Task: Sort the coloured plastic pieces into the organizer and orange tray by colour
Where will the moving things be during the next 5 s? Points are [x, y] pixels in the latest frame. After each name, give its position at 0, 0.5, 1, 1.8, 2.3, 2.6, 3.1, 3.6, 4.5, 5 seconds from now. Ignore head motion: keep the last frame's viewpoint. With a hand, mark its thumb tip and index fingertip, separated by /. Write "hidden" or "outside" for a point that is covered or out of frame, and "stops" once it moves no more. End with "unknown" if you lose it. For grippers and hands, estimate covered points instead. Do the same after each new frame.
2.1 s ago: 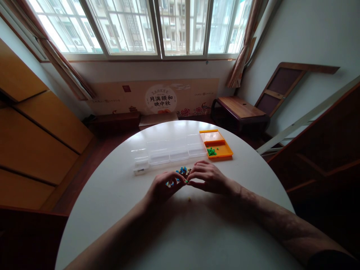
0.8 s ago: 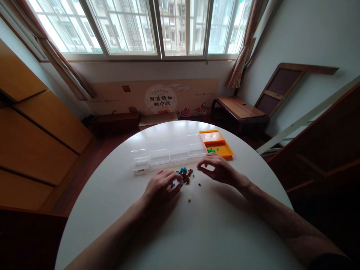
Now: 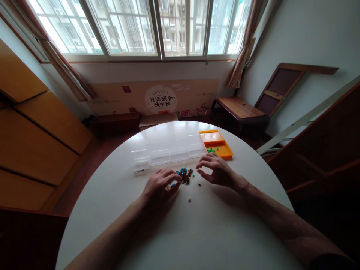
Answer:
small green plastic piece: [193, 176] [194, 173] [213, 149] hidden hidden hidden hidden hidden hidden hidden
left hand: [179, 181]/[180, 182] [179, 182]/[180, 182] [179, 182]/[180, 182] [182, 186]/[185, 183] [175, 178]/[176, 180] [173, 177]/[176, 176] [173, 177]/[175, 174] [172, 177]/[174, 174] [175, 181]/[179, 180] [191, 200]/[193, 195]
right hand: [199, 170]/[198, 171] [196, 173]/[194, 175] [214, 149]/[213, 149] [193, 183]/[190, 183] [191, 182]/[188, 183] [190, 183]/[187, 184] [192, 176]/[192, 175] [212, 151]/[213, 151] [212, 153]/[210, 153] [202, 187]/[203, 182]

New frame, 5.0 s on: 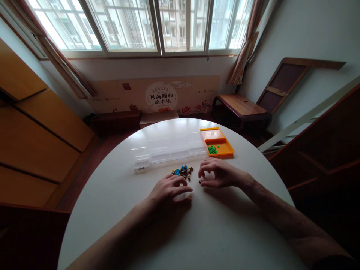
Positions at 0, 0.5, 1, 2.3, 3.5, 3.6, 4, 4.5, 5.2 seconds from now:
small brown plastic piece: [200, 181] [196, 177] [193, 170] hidden hidden hidden hidden hidden hidden
left hand: [191, 198]/[193, 193] [183, 185]/[185, 186] [177, 179]/[178, 177] [172, 173]/[173, 171] [180, 175]/[182, 168] [180, 174]/[182, 168] stops
right hand: [202, 186]/[202, 181] [197, 180]/[196, 181] [196, 170]/[196, 172] [196, 160]/[194, 161] [193, 169]/[191, 170] [193, 168]/[191, 169] [195, 162]/[193, 163] [202, 152]/[199, 149] [200, 157]/[197, 157]

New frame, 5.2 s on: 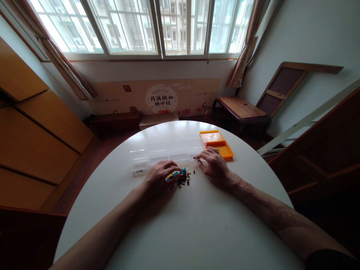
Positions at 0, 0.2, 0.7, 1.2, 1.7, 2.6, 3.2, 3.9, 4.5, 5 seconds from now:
small brown plastic piece: [194, 172] [194, 172] [192, 172] [198, 154] hidden hidden hidden hidden hidden hidden
left hand: [178, 175]/[181, 172] [178, 175]/[181, 173] [179, 178]/[182, 175] [182, 182]/[183, 175] [181, 181]/[182, 176] [181, 180]/[182, 176] [180, 178]/[183, 177] [180, 179]/[182, 178] [182, 182]/[184, 180] [181, 181]/[182, 181]
right hand: [200, 161]/[197, 161] [196, 167]/[193, 166] [194, 171]/[192, 174] [201, 157]/[199, 155] [192, 183]/[189, 182] [194, 165]/[192, 166] [191, 175]/[186, 174] [189, 178]/[187, 177] [191, 179]/[190, 181] [198, 160]/[195, 160]

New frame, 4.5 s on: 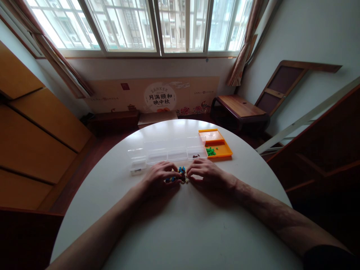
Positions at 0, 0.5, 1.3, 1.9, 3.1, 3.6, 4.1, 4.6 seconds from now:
small brown plastic piece: hidden [190, 173] [190, 173] [190, 173] [190, 173] [190, 173] [190, 172] [199, 153]
right hand: [190, 178]/[189, 180] [196, 159]/[194, 159] [197, 163]/[197, 162] [202, 163]/[199, 163] [202, 156]/[201, 157] [197, 162]/[195, 162] [192, 172]/[190, 174] [201, 154]/[199, 154]

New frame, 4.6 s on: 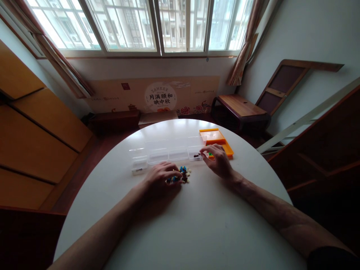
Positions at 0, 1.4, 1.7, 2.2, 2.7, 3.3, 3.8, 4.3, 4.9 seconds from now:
left hand: [182, 182]/[183, 179] [182, 180]/[183, 180] [181, 180]/[183, 179] [180, 177]/[181, 176] [181, 171]/[181, 170] [185, 176]/[185, 174] [179, 167]/[178, 169] [180, 171]/[180, 172] [184, 182]/[185, 181]
right hand: [202, 154]/[201, 153] [187, 182]/[186, 180] [190, 177]/[189, 176] [199, 156]/[199, 156] [195, 162]/[195, 161] [188, 177]/[187, 175] [201, 153]/[200, 152] [194, 170]/[191, 172] [190, 180]/[188, 181]

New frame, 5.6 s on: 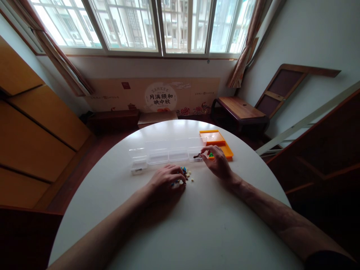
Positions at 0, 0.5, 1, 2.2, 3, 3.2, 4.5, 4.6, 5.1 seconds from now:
small brown plastic piece: hidden [184, 190] [185, 186] [185, 174] hidden hidden hidden hidden hidden
left hand: [185, 183]/[186, 184] [185, 179]/[184, 180] [185, 186]/[185, 187] [185, 174]/[184, 175] [182, 177]/[183, 177] stops
right hand: [202, 154]/[202, 153] [199, 161]/[196, 161] [197, 167]/[195, 168] [193, 169]/[192, 168] [189, 182]/[188, 179] [188, 181]/[187, 179] [195, 163]/[194, 164] [199, 156]/[199, 156] [200, 157]/[198, 157]

